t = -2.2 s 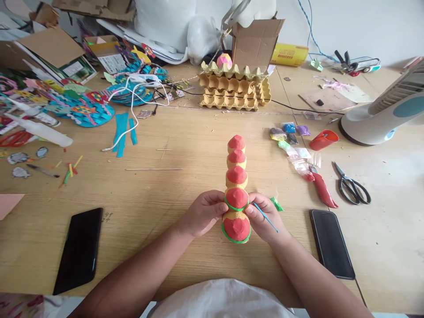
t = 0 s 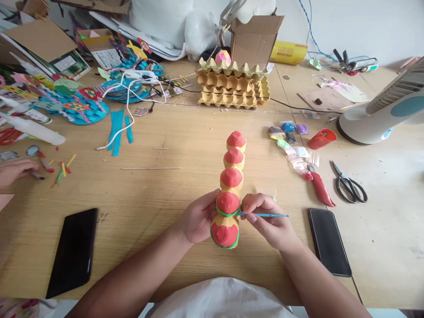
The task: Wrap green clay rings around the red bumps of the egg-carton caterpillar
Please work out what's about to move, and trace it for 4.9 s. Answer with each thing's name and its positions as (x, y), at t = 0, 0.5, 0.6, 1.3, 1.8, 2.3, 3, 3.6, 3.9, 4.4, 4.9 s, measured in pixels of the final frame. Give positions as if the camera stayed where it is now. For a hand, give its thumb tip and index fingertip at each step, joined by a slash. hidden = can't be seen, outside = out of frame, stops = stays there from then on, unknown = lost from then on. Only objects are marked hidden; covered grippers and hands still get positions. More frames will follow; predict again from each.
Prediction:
left hand: (222, 188)/(228, 201) (222, 189)/(224, 202) (222, 190)/(226, 202) (224, 193)/(229, 206) (224, 193)/(225, 206) (227, 195)/(228, 210) (227, 195)/(225, 210) (222, 189)/(226, 199) (222, 189)/(228, 199) (223, 191)/(228, 202) (223, 191)/(227, 203)
right hand: (249, 215)/(247, 215) (247, 215)/(248, 217) (245, 215)/(246, 216) (241, 212)/(243, 213) (245, 213)/(248, 216) (243, 212)/(245, 214) (242, 213)/(246, 216) (245, 216)/(250, 221) (241, 215)/(246, 222) (241, 215)/(245, 223) (243, 220)/(249, 226)

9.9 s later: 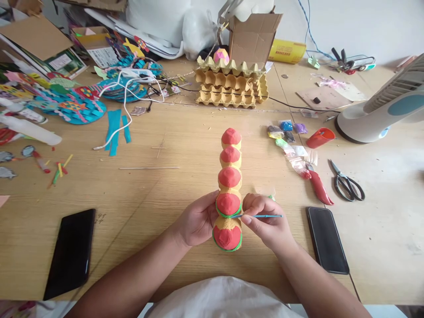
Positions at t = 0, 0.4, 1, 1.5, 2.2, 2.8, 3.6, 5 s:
blue clay sculpting tool: (258, 216) (258, 219) (258, 218) (260, 218) (269, 206) (264, 218) (266, 220) (267, 222)
left hand: (222, 191)/(227, 202) (223, 192)/(228, 204) (223, 193)/(228, 205) (222, 191)/(229, 201) (219, 187)/(225, 197) (220, 188)/(231, 201) (230, 211)/(226, 214) (230, 214)/(226, 213)
right hand: (242, 217)/(249, 223) (242, 220)/(249, 226) (243, 218)/(250, 224) (244, 218)/(252, 225) (258, 202)/(257, 205) (243, 209)/(238, 209) (246, 211)/(242, 206) (243, 212)/(238, 215)

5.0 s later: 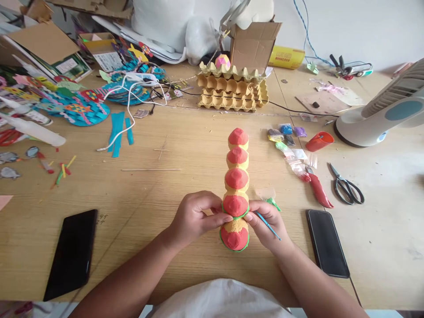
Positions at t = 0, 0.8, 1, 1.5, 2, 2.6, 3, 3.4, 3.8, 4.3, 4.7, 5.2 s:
red and yellow egg-carton caterpillar: (237, 187) (226, 181) (229, 183) (231, 185) (231, 186) (233, 187) (232, 186) (233, 186) (232, 184) (233, 182) (234, 181) (236, 185)
blue clay sculpting tool: (267, 224) (272, 201) (277, 212) (274, 223) (265, 211) (262, 220) (261, 222) (260, 221) (261, 222) (259, 216) (262, 215) (260, 222)
left hand: (231, 216)/(227, 214) (219, 186)/(224, 197) (220, 188)/(224, 198) (221, 189)/(224, 200) (222, 190)/(227, 201) (223, 193)/(233, 204) (221, 192)/(230, 200) (223, 192)/(229, 203) (222, 191)/(228, 202) (226, 187)/(230, 196) (226, 186)/(232, 194) (226, 190)/(231, 198)
right hand: (244, 214)/(238, 217) (272, 190)/(254, 192) (264, 202)/(264, 204) (257, 216)/(258, 216) (246, 212)/(250, 215) (242, 219)/(248, 224) (244, 219)/(245, 222) (243, 219)/(246, 222) (244, 215)/(247, 221) (246, 210)/(251, 219) (250, 211)/(251, 218) (246, 216)/(246, 220)

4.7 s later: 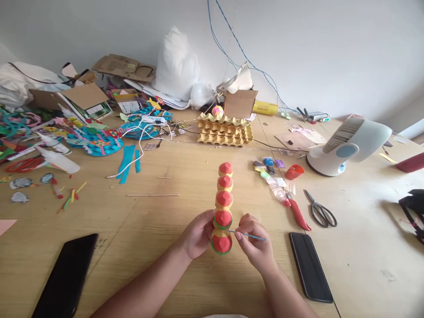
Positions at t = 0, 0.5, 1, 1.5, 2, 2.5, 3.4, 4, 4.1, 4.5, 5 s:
red and yellow egg-carton caterpillar: (224, 205) (225, 208) (225, 207) (225, 207) (224, 207) (223, 209) (228, 212) stops
left hand: (217, 210)/(221, 217) (217, 213)/(221, 221) (217, 213)/(220, 221) (217, 214)/(220, 221) (216, 214)/(220, 221) (216, 213)/(223, 222) (224, 232)/(223, 231) (222, 231)/(225, 232) (221, 228)/(224, 232) (219, 227)/(222, 234) (218, 226)/(222, 231)
right hand: (236, 231)/(237, 238) (233, 235)/(232, 239) (232, 235)/(231, 239) (233, 234)/(234, 240) (233, 236)/(234, 241) (236, 227)/(231, 227) (237, 232)/(234, 229) (241, 229)/(236, 233) stops

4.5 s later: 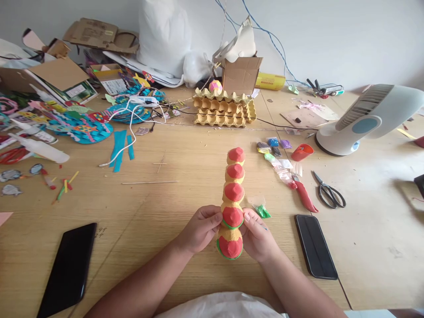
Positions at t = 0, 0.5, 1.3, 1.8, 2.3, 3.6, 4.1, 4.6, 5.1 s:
red and yellow egg-carton caterpillar: (233, 201) (233, 198) (231, 197) (231, 196) (224, 193) (229, 194) stops
blue clay sculpting tool: (258, 224) (258, 223) (256, 223) (253, 221) (259, 217) (249, 223) (249, 221) (252, 226) (252, 227)
left hand: (222, 213)/(226, 220) (221, 212)/(225, 217) (227, 220)/(224, 221) (219, 200)/(230, 210) (216, 196)/(222, 205) (219, 201)/(227, 212) (220, 203)/(226, 213) stops
right hand: (245, 214)/(242, 220) (244, 212)/(241, 217) (236, 219)/(237, 215) (234, 219)/(236, 215) (253, 212)/(252, 214) (237, 220)/(239, 226) (237, 218)/(242, 226) (238, 220)/(240, 227) (237, 220)/(238, 227)

